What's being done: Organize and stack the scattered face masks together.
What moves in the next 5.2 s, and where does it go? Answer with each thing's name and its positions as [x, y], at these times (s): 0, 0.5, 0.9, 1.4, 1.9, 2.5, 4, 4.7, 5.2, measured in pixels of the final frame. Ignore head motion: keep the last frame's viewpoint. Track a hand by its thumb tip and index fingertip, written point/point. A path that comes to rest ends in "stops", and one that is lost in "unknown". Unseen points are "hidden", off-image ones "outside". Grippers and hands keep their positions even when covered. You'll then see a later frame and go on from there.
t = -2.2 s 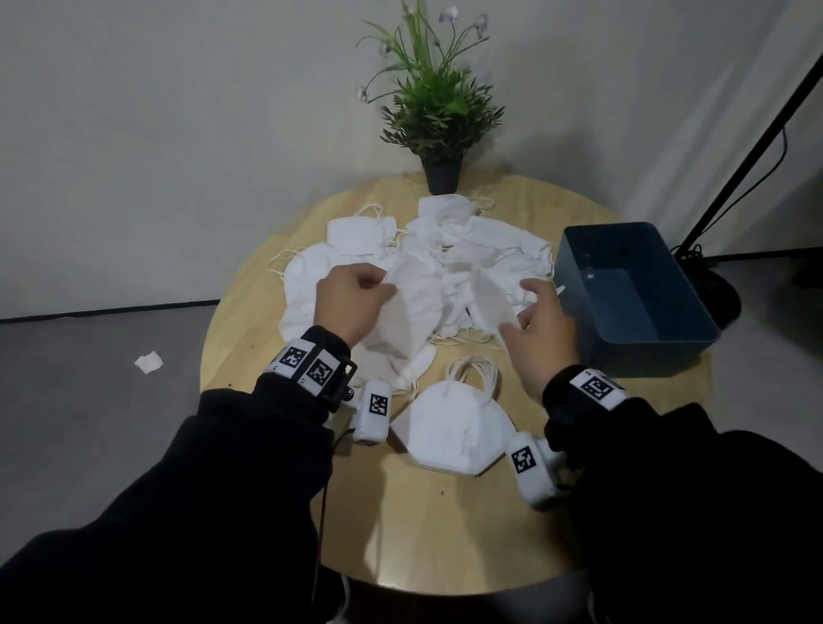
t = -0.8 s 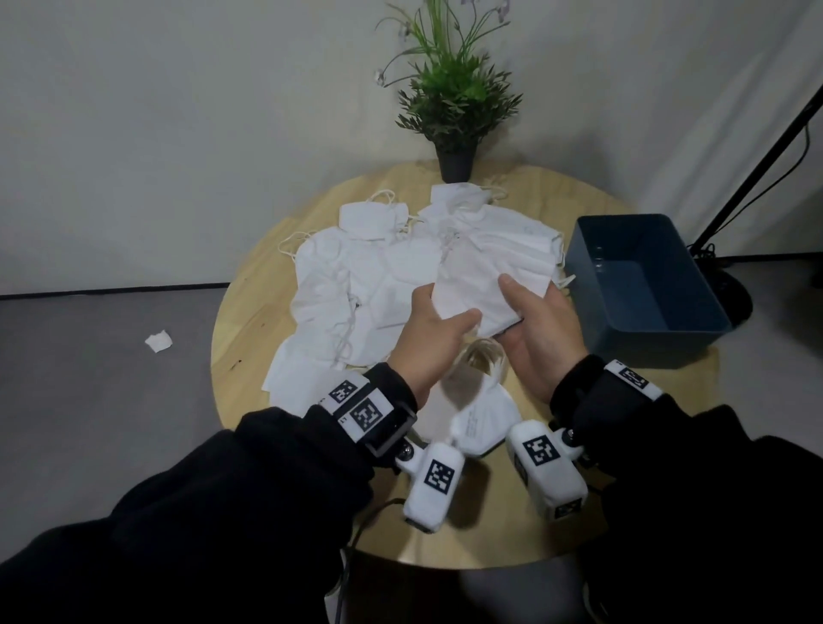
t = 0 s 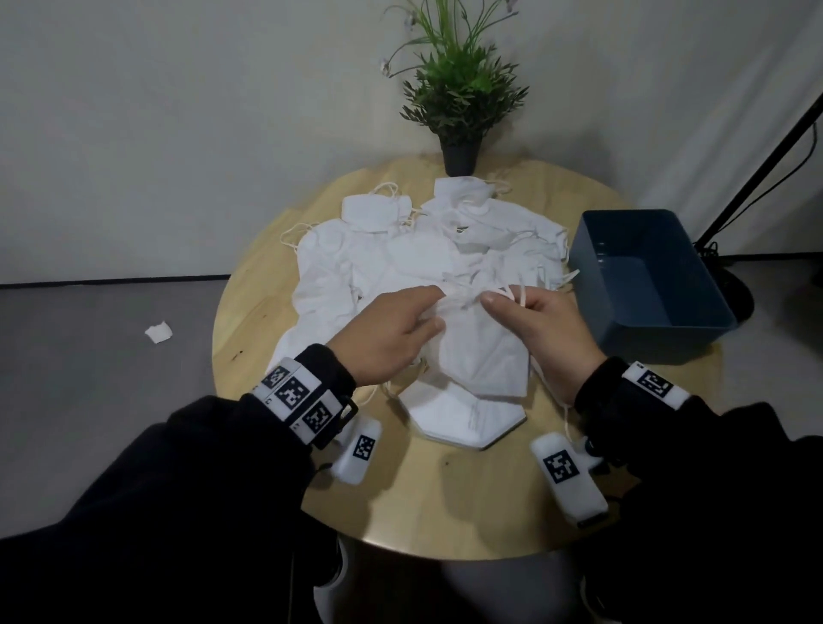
white folded face mask: [478, 345] [450, 351] [435, 291] [465, 319] [466, 346] [456, 356] hidden hidden hidden
white folded face mask: [481, 345] [452, 352] [437, 291] [465, 319] [466, 346] [456, 357] [464, 397] stops
left hand: [441, 318]/[445, 321] [414, 318]/[411, 328] [399, 278]/[409, 284] [440, 303]/[436, 251] [423, 340]/[445, 297] [408, 350]/[444, 310] [427, 399]/[437, 355] [420, 437]/[400, 403] [416, 434]/[402, 403]
right hand: [483, 302]/[483, 322] [501, 300]/[532, 310] [514, 271]/[511, 278] [493, 315]/[480, 299] [485, 317]/[479, 317] [466, 374]/[483, 339] [497, 323]/[504, 306] [511, 432]/[509, 396] [507, 426]/[512, 402]

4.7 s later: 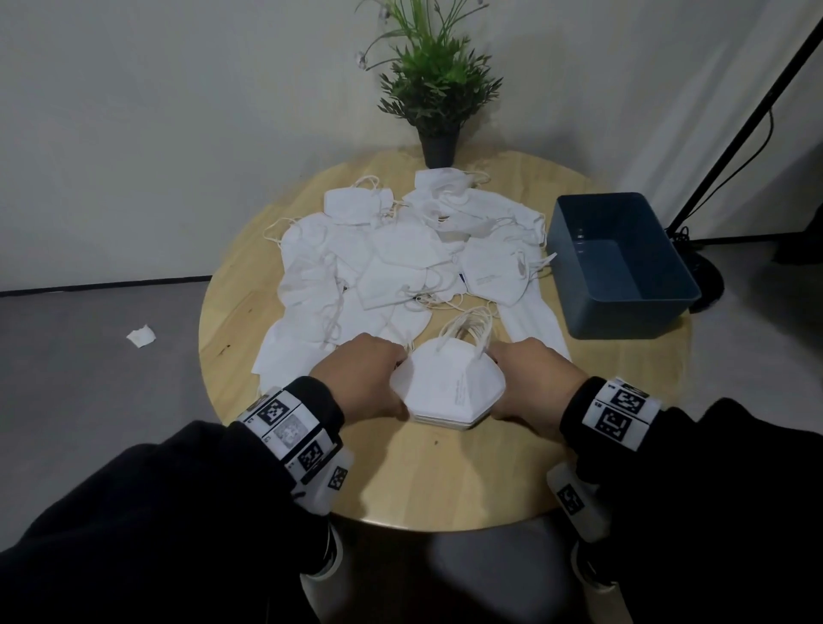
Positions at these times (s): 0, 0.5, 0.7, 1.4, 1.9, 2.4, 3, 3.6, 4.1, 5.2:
white folded face mask: [392, 284] [392, 284] [392, 284] [392, 284] [384, 280] [386, 203] [381, 257] [410, 276] [421, 298] [427, 302]
white folded face mask: [496, 269] [496, 269] [496, 269] [496, 269] [492, 260] [488, 244] [483, 262] [419, 270] [429, 288] [430, 299]
left hand: [409, 418]/[388, 387] [405, 416]/[390, 387] [393, 412]/[393, 377] [402, 314]/[398, 302] [387, 284]/[361, 254] [361, 239]/[363, 224] [347, 276]/[367, 233] [388, 268]/[392, 244] [382, 299]/[399, 255] [381, 290]/[404, 237]
right hand: [496, 409]/[493, 375] [492, 403]/[497, 381] [498, 425]/[495, 380] [492, 288]/[497, 297] [490, 284]/[506, 283] [501, 270]/[502, 241] [491, 285]/[488, 248] [494, 262]/[512, 257] [442, 329]/[440, 309] [458, 308]/[471, 307]

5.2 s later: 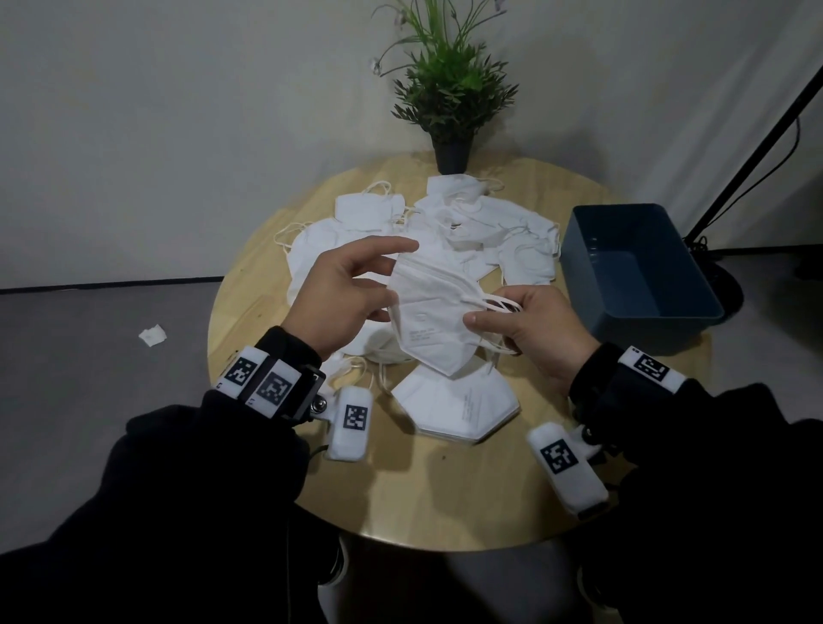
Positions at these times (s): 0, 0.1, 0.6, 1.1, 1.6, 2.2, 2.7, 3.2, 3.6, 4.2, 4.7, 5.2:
white folded face mask: [437, 315] [436, 317] [434, 329] [464, 370] [454, 365] [457, 395] stops
white folded face mask: [441, 313] [440, 314] [438, 326] [463, 373] [453, 367] [456, 396] hidden hidden hidden hidden hidden hidden
white folded face mask: hidden hidden hidden hidden [390, 334] [390, 334] [390, 334] [390, 334] [390, 334] [375, 293] [468, 285] [498, 288]
left hand: [391, 301]/[416, 249] [392, 296]/[413, 247] [398, 290]/[409, 266] [407, 361]/[406, 349] [402, 373]/[393, 361] [403, 384]/[398, 386] [405, 434]/[409, 403] [416, 431]/[398, 398] [372, 331]/[383, 318] [361, 275]/[375, 262] [393, 229]/[409, 251] [374, 341]/[365, 323]
right hand: [469, 321]/[483, 321] [468, 322]/[484, 321] [465, 331]/[480, 332] [504, 278]/[507, 279] [505, 349]/[508, 365] [509, 389]/[517, 397] [527, 425]/[508, 405] [501, 424]/[513, 409] [532, 360]/[530, 357] [497, 294]/[495, 296] [483, 288]/[476, 288] [506, 301]/[504, 281]

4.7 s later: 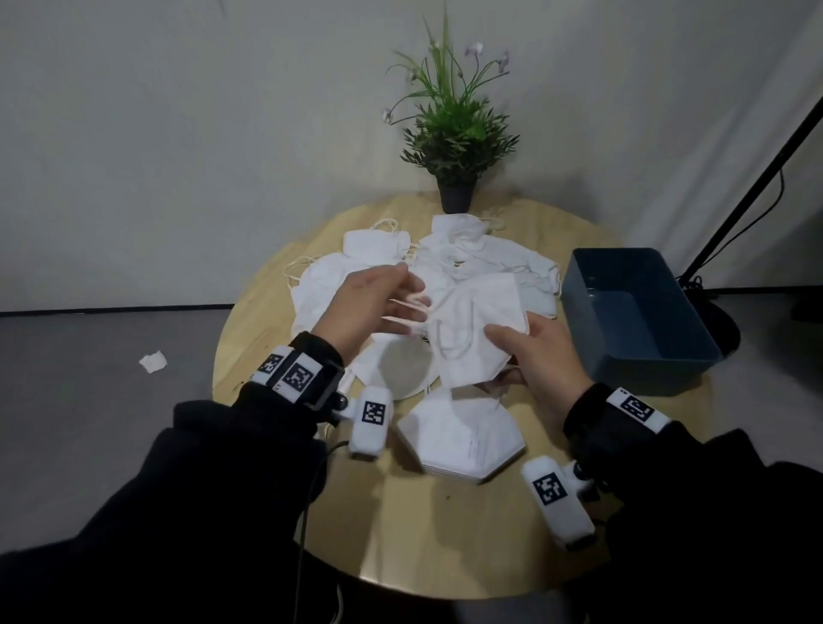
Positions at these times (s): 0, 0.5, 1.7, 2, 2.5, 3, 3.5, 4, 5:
white folded face mask: [477, 328] [505, 331] [485, 327] [476, 351] [477, 377] [469, 345] [470, 406] [471, 439] hidden
white folded face mask: [396, 364] [402, 377] [464, 328] [468, 353] [466, 375] [459, 341] [462, 394] [464, 423] [461, 426]
left hand: [402, 270]/[417, 290] [379, 375]/[371, 357] [420, 316]/[443, 302] [435, 317]/[451, 304] [444, 333]/[455, 318] [417, 310]/[435, 308] [416, 381]/[431, 374] [418, 406]/[429, 399] [420, 473]/[411, 427]
right hand: [488, 327]/[482, 327] [511, 340]/[508, 320] [487, 343]/[482, 303] [493, 327]/[482, 319] [529, 318]/[546, 334] [502, 345]/[493, 356] [514, 394]/[514, 402] [521, 427]/[524, 429] [502, 465]/[502, 435]

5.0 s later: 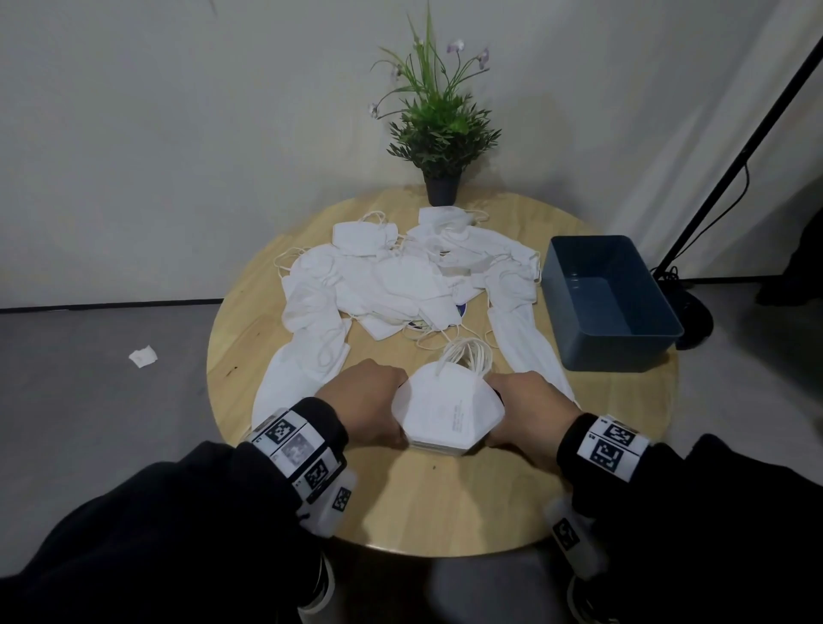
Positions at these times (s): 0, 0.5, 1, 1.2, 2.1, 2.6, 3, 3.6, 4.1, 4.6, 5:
white folded face mask: [410, 277] [410, 277] [410, 277] [410, 277] [431, 271] [397, 300] [384, 316] [339, 255] [313, 237] [291, 189] [432, 286]
white folded face mask: hidden hidden hidden hidden hidden [404, 357] [404, 357] [404, 357] [397, 351] [411, 229] [447, 280]
long white face mask: hidden hidden hidden hidden hidden [440, 360] [433, 356] [469, 294] [480, 288] stops
left hand: [408, 446]/[398, 404] [389, 447]/[403, 364] [419, 404]/[426, 392] [393, 328]/[400, 322] [405, 277]/[414, 267] [357, 277]/[356, 255] [390, 347]/[380, 309] [320, 259]/[315, 240] [298, 248]/[289, 198] [278, 209]/[265, 184] [405, 263]/[419, 246]
right hand: [483, 436]/[484, 409] [517, 431]/[492, 389] [462, 409]/[456, 396] [466, 351]/[466, 355] [493, 299]/[492, 304] [478, 300]/[480, 299] [452, 341]/[454, 329] [481, 262]/[462, 254] [404, 356]/[383, 317] [432, 228]/[444, 230] [460, 310]/[458, 301]

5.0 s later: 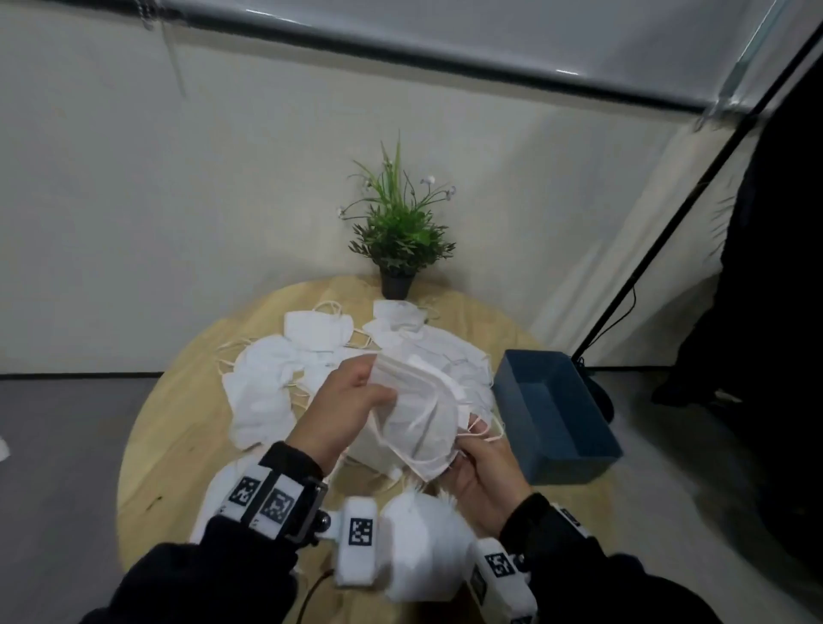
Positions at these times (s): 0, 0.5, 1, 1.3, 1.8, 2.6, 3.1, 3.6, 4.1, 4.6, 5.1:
white folded face mask: [414, 414] [408, 428] [419, 446] [430, 451] [429, 431] [431, 515] [428, 547] [428, 550] [430, 546] [423, 538] [421, 542]
white folded face mask: [431, 412] [421, 422] [428, 445] [438, 452] [435, 437] [434, 521] [430, 554] [429, 557] hidden hidden hidden
left hand: [391, 393]/[406, 377] [376, 419]/[393, 355] [384, 418]/[409, 385] [389, 430]/[420, 393] [385, 423]/[401, 391] [376, 529]/[381, 499] [373, 561]/[379, 533] [373, 565]/[381, 539] [385, 609]/[377, 523] [387, 595]/[371, 530] [361, 612]/[373, 478]
right hand: [439, 439]/[431, 422] [470, 402]/[479, 423] [461, 431]/[457, 443] [493, 401]/[495, 423] [466, 447]/[454, 449] [481, 516]/[472, 501] [475, 551]/[476, 532] [477, 557]/[478, 537] [465, 591]/[458, 540] [454, 578]/[452, 528] [489, 585]/[461, 514]

